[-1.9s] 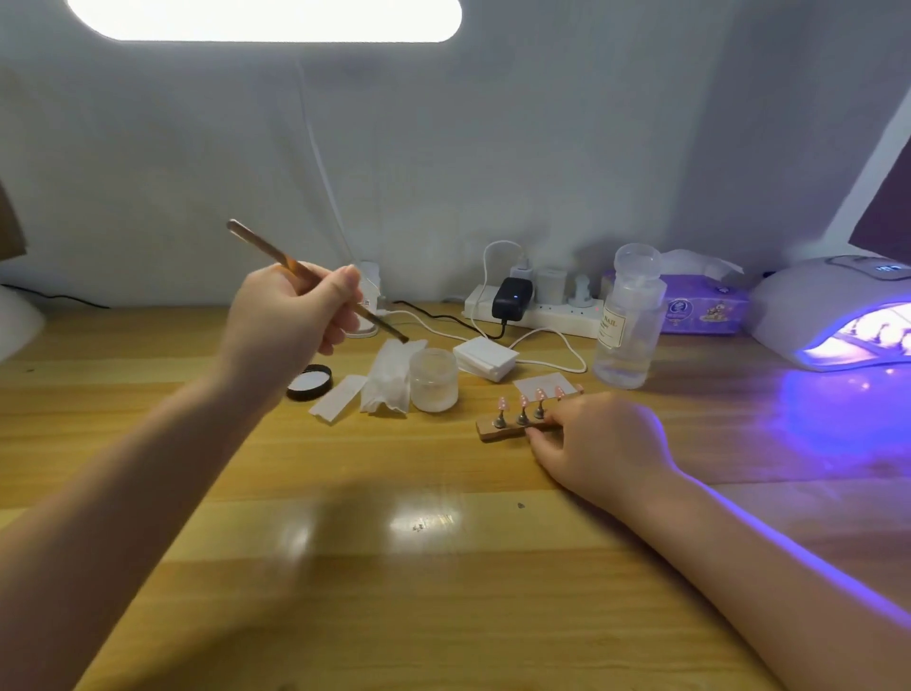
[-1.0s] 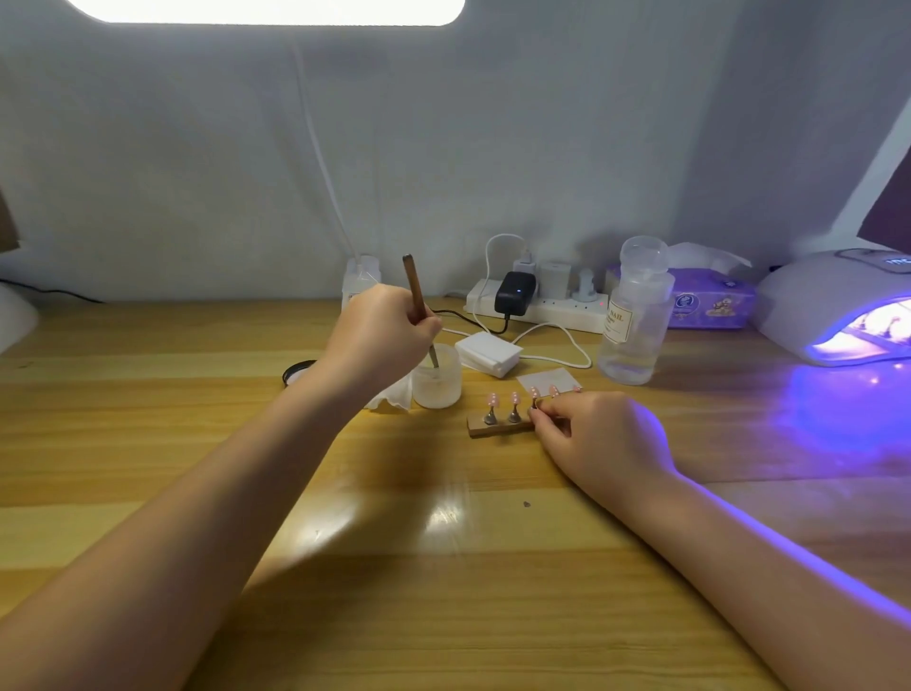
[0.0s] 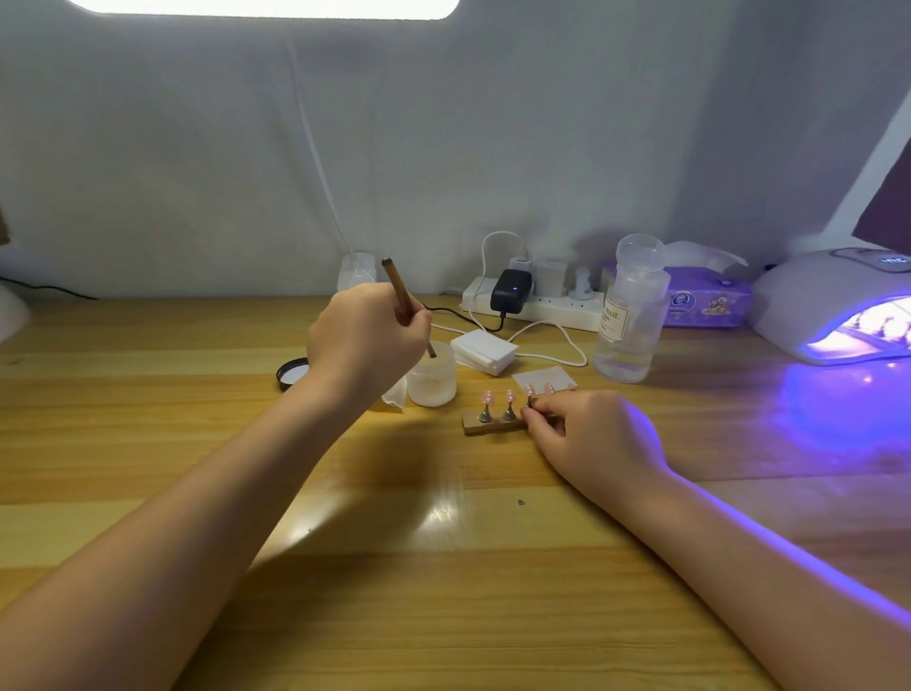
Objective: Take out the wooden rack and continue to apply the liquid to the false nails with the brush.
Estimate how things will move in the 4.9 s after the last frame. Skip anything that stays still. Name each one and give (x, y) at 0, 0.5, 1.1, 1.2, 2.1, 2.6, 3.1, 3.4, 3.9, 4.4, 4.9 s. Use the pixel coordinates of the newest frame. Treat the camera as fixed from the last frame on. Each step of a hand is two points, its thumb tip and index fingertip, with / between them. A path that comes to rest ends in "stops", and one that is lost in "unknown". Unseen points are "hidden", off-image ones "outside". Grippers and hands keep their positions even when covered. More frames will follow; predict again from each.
brown nail brush: (410, 309) (383, 292) (354, 303) (362, 326) (442, 423) (441, 425) (450, 432) (456, 434) (448, 437) (444, 433) (444, 429)
left hand: (423, 297)/(419, 312) (394, 286)/(399, 308) (397, 289)/(402, 296) (399, 313)/(407, 318) (487, 413)/(486, 400) (468, 404)/(482, 388) (476, 414)/(490, 394) (481, 415)/(496, 393) (470, 412)/(491, 399) (466, 409)/(486, 394) (465, 404)/(486, 390)
right hand: (526, 402)/(524, 408) (525, 398)/(528, 412) (526, 397)/(525, 407) (526, 398)/(525, 406) (524, 413)/(528, 417) (524, 401)/(520, 396) (527, 399)/(520, 387) stops

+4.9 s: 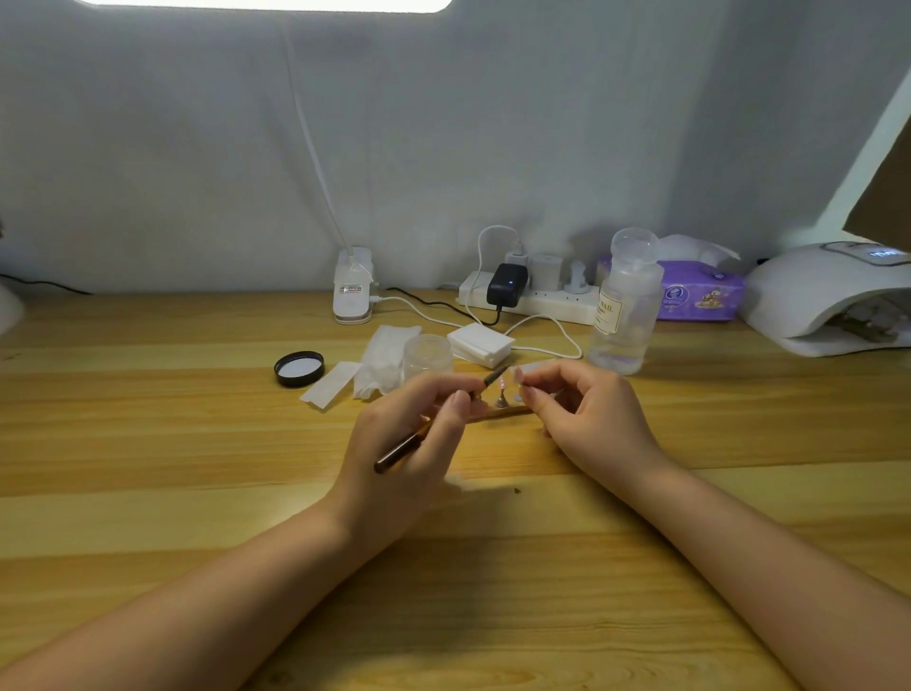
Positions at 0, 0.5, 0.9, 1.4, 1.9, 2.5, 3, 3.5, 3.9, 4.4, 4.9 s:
left hand: (461, 394)/(482, 381) (444, 386)/(478, 387) (446, 381)/(473, 375) (456, 398)/(486, 396) (453, 388)/(474, 377) (465, 397)/(484, 378) (460, 397)/(478, 388) (466, 400)/(481, 401) (468, 411)/(488, 408) (465, 407)/(486, 407) (481, 400)/(496, 388)

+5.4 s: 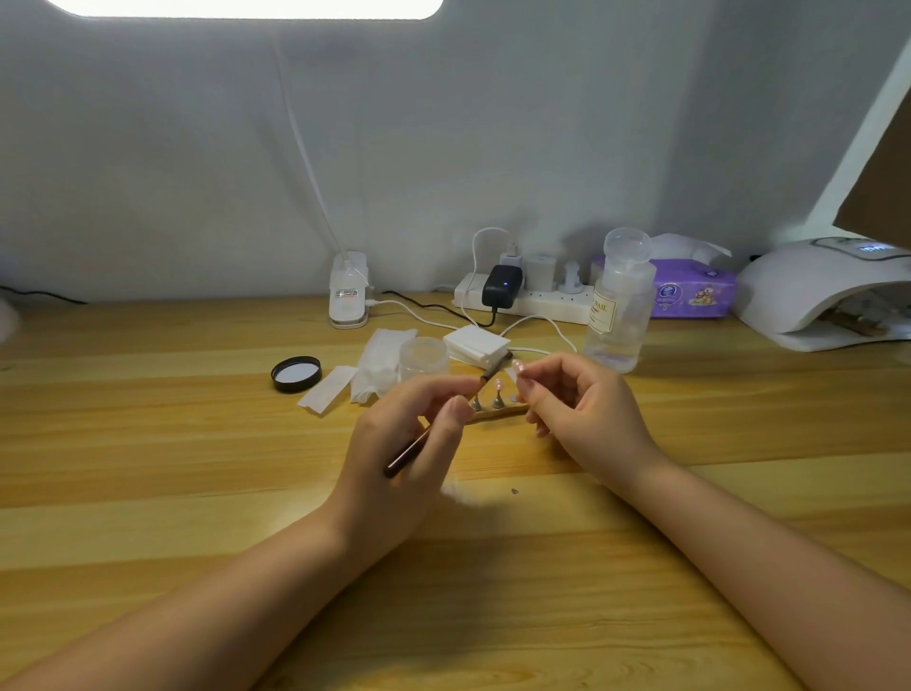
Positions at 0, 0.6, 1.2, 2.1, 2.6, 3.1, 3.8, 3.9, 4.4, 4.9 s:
brown nail brush: (448, 415) (450, 419) (447, 414) (447, 426) (449, 430) (449, 434) (448, 428) (457, 424) (452, 419) (459, 423)
left hand: (460, 398)/(481, 379) (453, 400)/(482, 385) (462, 401)/(479, 371) (462, 410)/(486, 390) (469, 415)/(489, 396) (470, 417)/(493, 401) (469, 410)/(491, 390) (474, 413)/(494, 387) (469, 409)/(489, 384) (478, 415)/(495, 389)

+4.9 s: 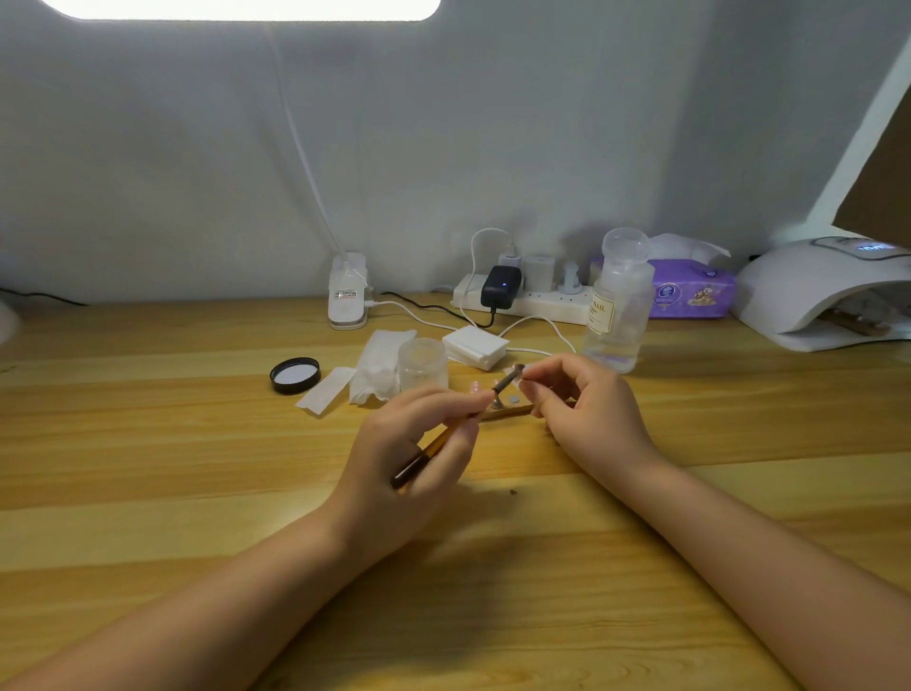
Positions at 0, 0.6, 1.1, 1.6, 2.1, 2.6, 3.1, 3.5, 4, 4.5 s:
brown nail brush: (457, 425) (451, 432) (451, 431) (449, 434) (439, 417) (448, 427) (453, 429) (451, 423) (443, 430) (443, 428)
left hand: (476, 416)/(493, 390) (466, 416)/(490, 401) (465, 416)/(489, 401) (461, 410)/(488, 394) (452, 399)/(476, 375) (461, 407)/(482, 387) (476, 424)/(492, 399) (470, 410)/(484, 392) (462, 413)/(479, 400) (459, 412)/(477, 399)

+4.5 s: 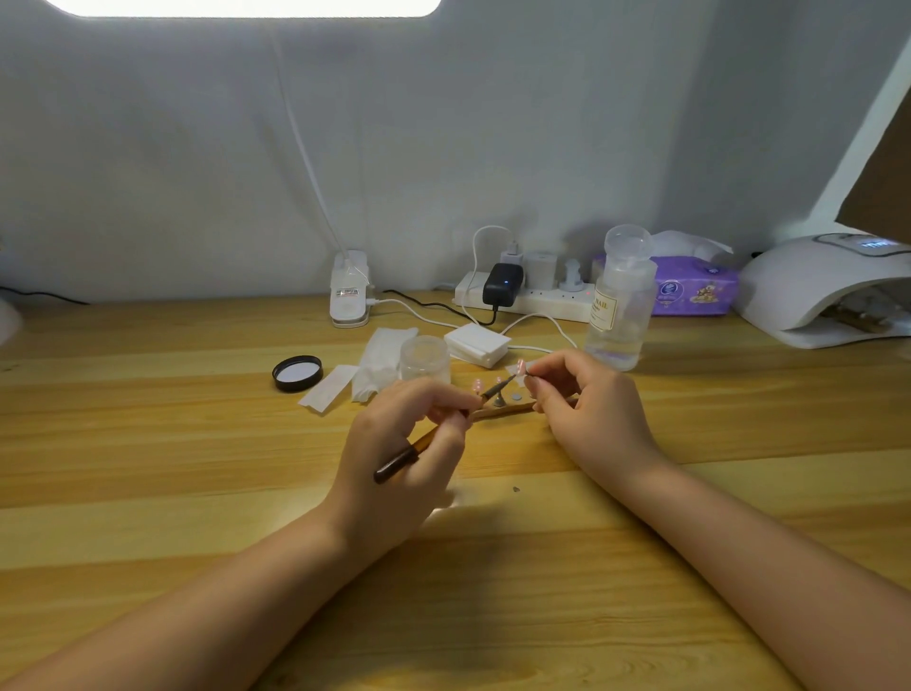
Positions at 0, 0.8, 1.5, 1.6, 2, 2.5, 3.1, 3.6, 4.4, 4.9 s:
brown nail brush: (446, 426) (447, 411) (442, 410) (440, 409) (444, 423) (437, 410) (446, 416) (435, 394) (438, 406) (444, 422)
left hand: (462, 409)/(480, 397) (461, 401)/(482, 381) (451, 392)/(476, 381) (451, 391)/(475, 379) (455, 401)/(480, 390) (441, 388)/(470, 381) (451, 395)/(479, 385) (465, 397)/(467, 373) (471, 399)/(474, 387) (456, 395)/(475, 394)

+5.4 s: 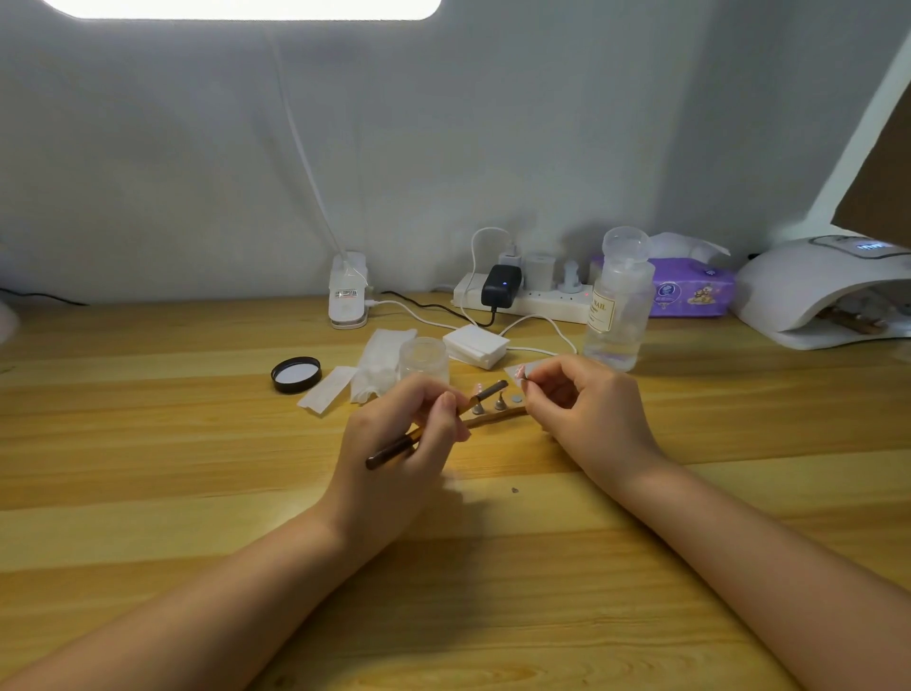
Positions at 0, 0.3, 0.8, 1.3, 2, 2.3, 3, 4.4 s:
left hand: (451, 394)/(468, 400) (470, 408)/(480, 389) (464, 408)/(479, 403) (462, 408)/(477, 401) (465, 401)/(483, 383) (454, 394)/(475, 386) (456, 404)/(479, 393) (456, 396)/(477, 380)

